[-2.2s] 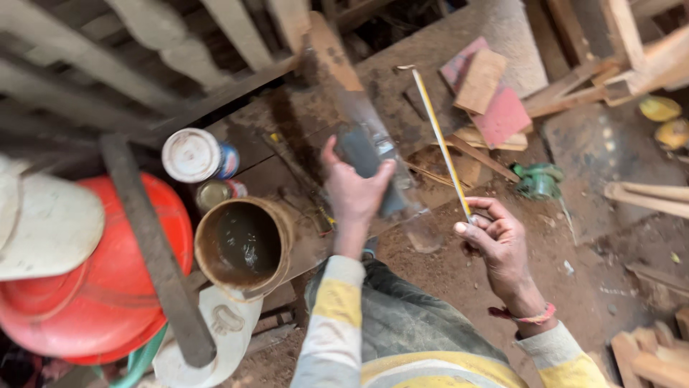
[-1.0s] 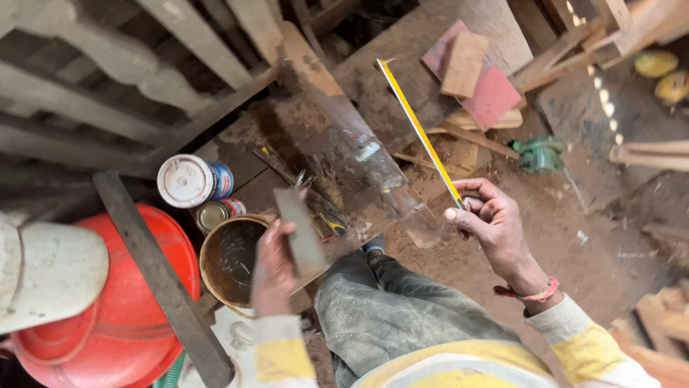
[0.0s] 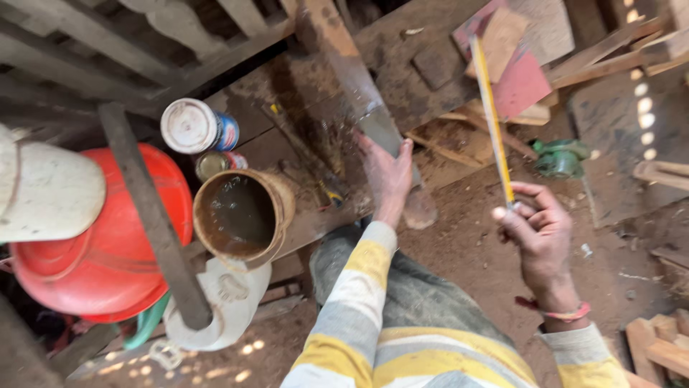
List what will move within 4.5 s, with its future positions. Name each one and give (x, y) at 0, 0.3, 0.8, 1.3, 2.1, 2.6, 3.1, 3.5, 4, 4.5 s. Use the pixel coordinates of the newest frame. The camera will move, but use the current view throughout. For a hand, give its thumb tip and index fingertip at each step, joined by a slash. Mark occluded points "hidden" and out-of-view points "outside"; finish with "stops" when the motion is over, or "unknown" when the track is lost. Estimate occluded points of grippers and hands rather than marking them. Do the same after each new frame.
grey rectangular sharpening stone: (389, 145) (393, 154) (395, 151) (394, 150) (403, 167) (403, 161) (402, 158) (407, 152) (398, 162) (404, 169)
long steel blade with one yellow side: (492, 124) (483, 132) (458, 120) (458, 108) (489, 157) (476, 156) (479, 145) (487, 156) (505, 158) (503, 164)
left hand: (409, 140)/(353, 129) (410, 142)/(352, 124) (415, 145)/(381, 117) (420, 149)/(388, 121) (398, 143)/(372, 112) (412, 141)/(391, 110) (423, 153)/(370, 130) (425, 153)/(380, 134) (373, 164)/(426, 158) (394, 187)/(435, 179)
right hand: (497, 214)/(508, 190) (495, 218)/(502, 193) (476, 199)/(482, 176) (476, 189)/(483, 166) (494, 235)/(503, 214) (483, 230)/(491, 210) (486, 222)/(494, 201) (492, 232)/(500, 210) (502, 233)/(511, 214) (500, 235)/(510, 217)

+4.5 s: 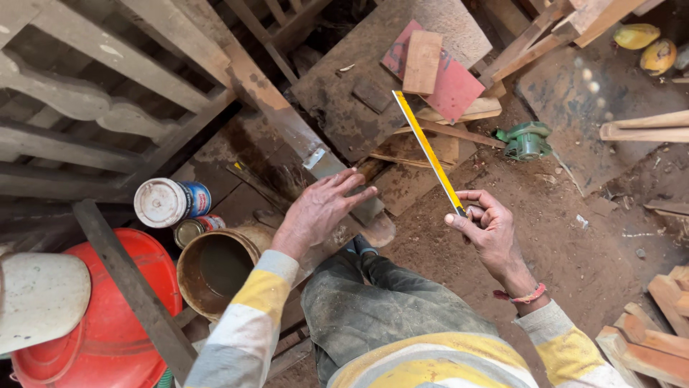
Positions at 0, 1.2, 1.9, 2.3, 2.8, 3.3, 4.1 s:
grey rectangular sharpening stone: (347, 186) (340, 185) (340, 185) (340, 185) (340, 185) (337, 179) (321, 175)
long steel blade with one yellow side: (430, 154) (383, 153) (353, 130) (354, 137) (360, 138) (357, 132) (384, 121)
left hand: (344, 205)/(376, 187) (372, 228)/(336, 196) (363, 225)/(340, 200) (367, 226)/(341, 202) (365, 222)/(343, 198) (362, 219)/(342, 195) (355, 189)/(316, 157)
right hand: (448, 219)/(454, 199) (387, 199)/(394, 186) (364, 185)/(369, 171) (360, 184)/(369, 171) (363, 182)/(372, 169) (360, 179)/(370, 165) (389, 170)/(397, 161)

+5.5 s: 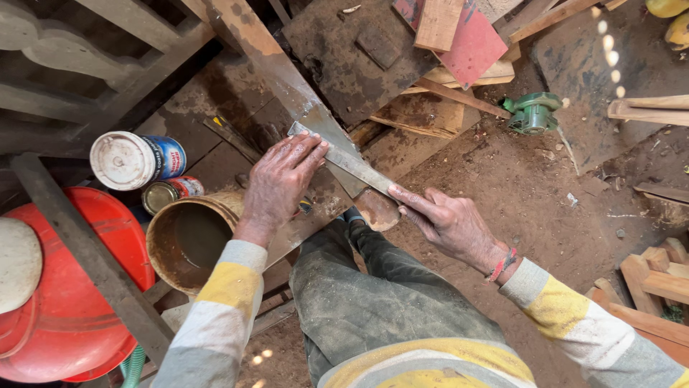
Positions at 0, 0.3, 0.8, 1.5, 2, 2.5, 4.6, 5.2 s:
long steel blade with one yellow side: (350, 165) (351, 163) (357, 176) (367, 210) (378, 227) (344, 183) (337, 141) (339, 154)
left hand: (319, 167)/(323, 146) (313, 158)/(321, 143) (319, 176)/(328, 155) (316, 194)/(331, 176) (335, 224)/(351, 198) (300, 182)/(313, 156) (286, 129)/(301, 121) (288, 142)/(295, 146)
right hand: (405, 214)/(392, 187) (406, 207)/(391, 184) (418, 221)/(405, 198) (410, 250)/(399, 231) (434, 278)/(420, 250) (404, 231)/(392, 214) (380, 182)/(371, 168) (386, 195)/(379, 180)

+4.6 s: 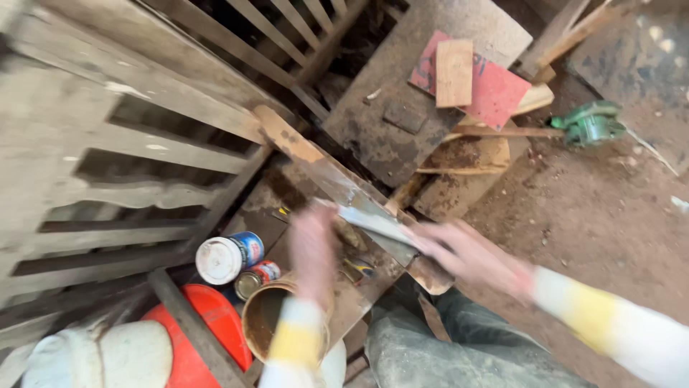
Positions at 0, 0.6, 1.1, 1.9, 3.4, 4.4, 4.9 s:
long steel blade with one yellow side: (377, 225) (382, 233) (435, 286) (360, 216) (374, 228) (372, 221) (432, 279)
left hand: (332, 228)/(342, 217) (336, 235)/(344, 236) (382, 281)/(387, 261) (313, 204)/(322, 204) (333, 222)/(338, 216) (330, 225)/(339, 219) (371, 286)/(377, 268)
right hand: (425, 252)/(414, 239) (436, 261)/(426, 247) (493, 315)/(479, 294) (398, 232)/(387, 224) (423, 251)/(411, 234) (420, 244)/(408, 232) (488, 302)/(472, 284)

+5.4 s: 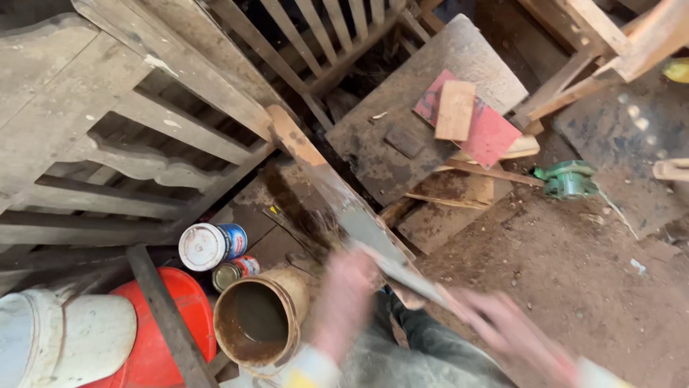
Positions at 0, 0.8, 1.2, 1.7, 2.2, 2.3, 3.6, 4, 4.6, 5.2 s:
long steel blade with one yellow side: (410, 280) (437, 302) (372, 217) (347, 208) (400, 256) (363, 214) (390, 244) (421, 288) (377, 237) (353, 195)
left hand: (365, 271)/(371, 262) (391, 290)/(395, 272) (325, 210)/(332, 205) (304, 194)/(310, 198) (357, 253)/(364, 244) (321, 199)/(329, 197) (342, 236)/(354, 228) (371, 274)/(384, 262) (333, 232)/(342, 228) (311, 194)/(309, 174)
right hand: (459, 310)/(445, 285) (483, 328)/(472, 309) (407, 243)/(398, 228) (378, 229)/(372, 218) (450, 288)/(438, 270) (396, 238)/(389, 226) (434, 271)/(422, 255) (466, 315)/(450, 298) (425, 267)/(414, 251) (395, 227)/(385, 208)

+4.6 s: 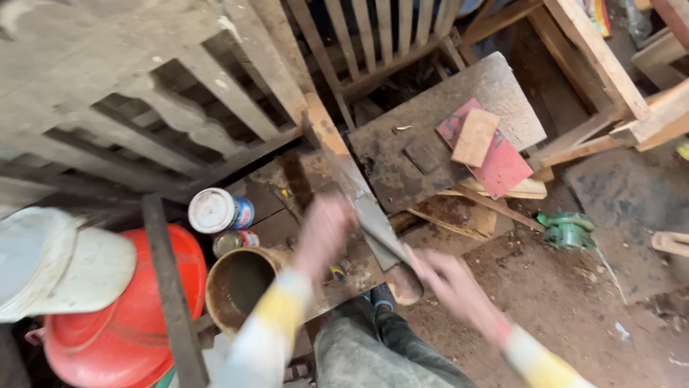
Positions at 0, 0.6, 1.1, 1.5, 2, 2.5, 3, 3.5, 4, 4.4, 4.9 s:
long steel blade with one yellow side: (383, 235) (373, 188) (419, 241) (415, 254) (419, 252) (445, 236) (456, 239) (461, 242) (510, 250) (524, 244) (431, 188)
left hand: (344, 220)/(353, 219) (335, 179)/(338, 160) (396, 236)/(399, 229) (402, 253)/(412, 227) (397, 256)/(419, 224) (436, 235)/(434, 224) (412, 204)/(406, 193) (406, 192)/(399, 178) (495, 225)/(506, 210) (558, 336)/(592, 331) (399, 302)/(405, 297)
right hand: (422, 272)/(414, 256) (405, 225)/(399, 208) (490, 313)/(474, 283) (490, 318)/(473, 336) (485, 318)/(473, 331) (496, 309)/(495, 310) (506, 313)/(505, 313) (507, 315)/(508, 316) (534, 266)/(520, 250) (540, 247)/(522, 254) (437, 234)/(420, 215)

